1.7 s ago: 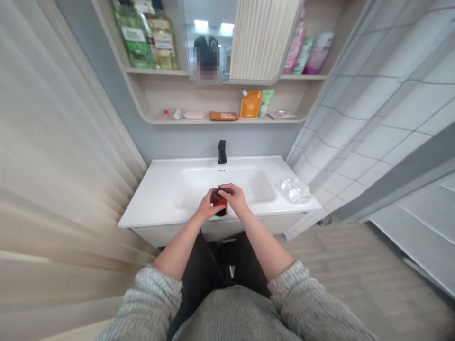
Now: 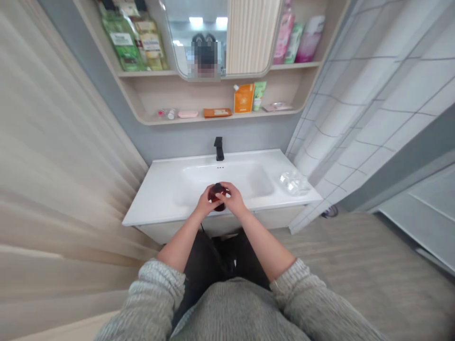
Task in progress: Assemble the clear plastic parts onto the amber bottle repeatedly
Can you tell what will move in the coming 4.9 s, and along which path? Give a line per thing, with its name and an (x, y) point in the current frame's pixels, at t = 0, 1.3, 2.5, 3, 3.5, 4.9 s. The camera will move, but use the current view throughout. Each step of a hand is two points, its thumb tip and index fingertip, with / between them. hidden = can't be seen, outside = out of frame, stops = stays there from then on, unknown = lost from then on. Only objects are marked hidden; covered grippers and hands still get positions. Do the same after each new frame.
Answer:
amber bottle: (218, 198) (144, 191) (145, 194) (145, 192) (145, 190) (220, 192)
small black bottle cap: (218, 188) (137, 185) (137, 187) (138, 185) (138, 182) (220, 185)
left hand: (223, 201)/(217, 186) (154, 193)/(131, 188) (181, 192)/(177, 183) unknown
right hand: (217, 193)/(217, 184) (239, 195)/(238, 195) (240, 196)/(239, 197) (240, 196)/(239, 196) (240, 196)/(239, 197) (218, 202)/(219, 188)

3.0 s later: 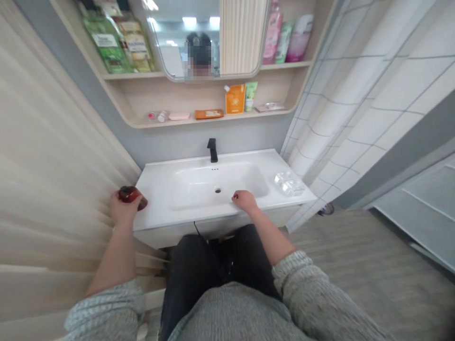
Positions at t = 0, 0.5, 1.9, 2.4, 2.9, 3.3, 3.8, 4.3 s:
amber bottle: (136, 198) (136, 195) (214, 194) (216, 196) (217, 196) (217, 197) (215, 194) (217, 190)
small black bottle cap: (127, 190) (128, 188) (214, 188) (209, 188) (206, 187) (204, 185) (201, 183) (145, 198)
right hand: (234, 198)/(234, 198) (234, 198)/(234, 198) (212, 205)/(213, 191) (214, 206)/(213, 191) (215, 207)/(212, 191) (216, 207)/(213, 191) (215, 207)/(214, 190) (214, 203)/(217, 189)

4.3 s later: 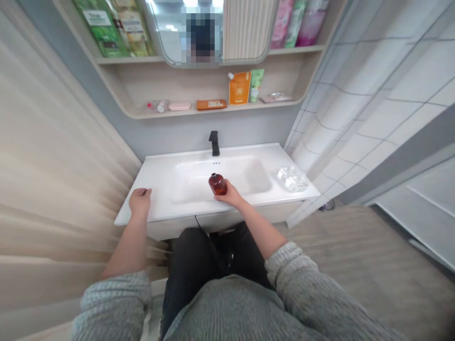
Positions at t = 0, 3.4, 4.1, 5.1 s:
amber bottle: (218, 185) (271, 153) stops
clear plastic pump bottle: (296, 183) (251, 184) (217, 188) (217, 189)
left hand: (151, 190)/(148, 191) (187, 199)/(188, 198) (216, 184)/(217, 180) (217, 190)/(212, 177)
right hand: (215, 198)/(218, 183) (248, 187)/(255, 179) (216, 195)/(217, 183) (216, 196)/(216, 184)

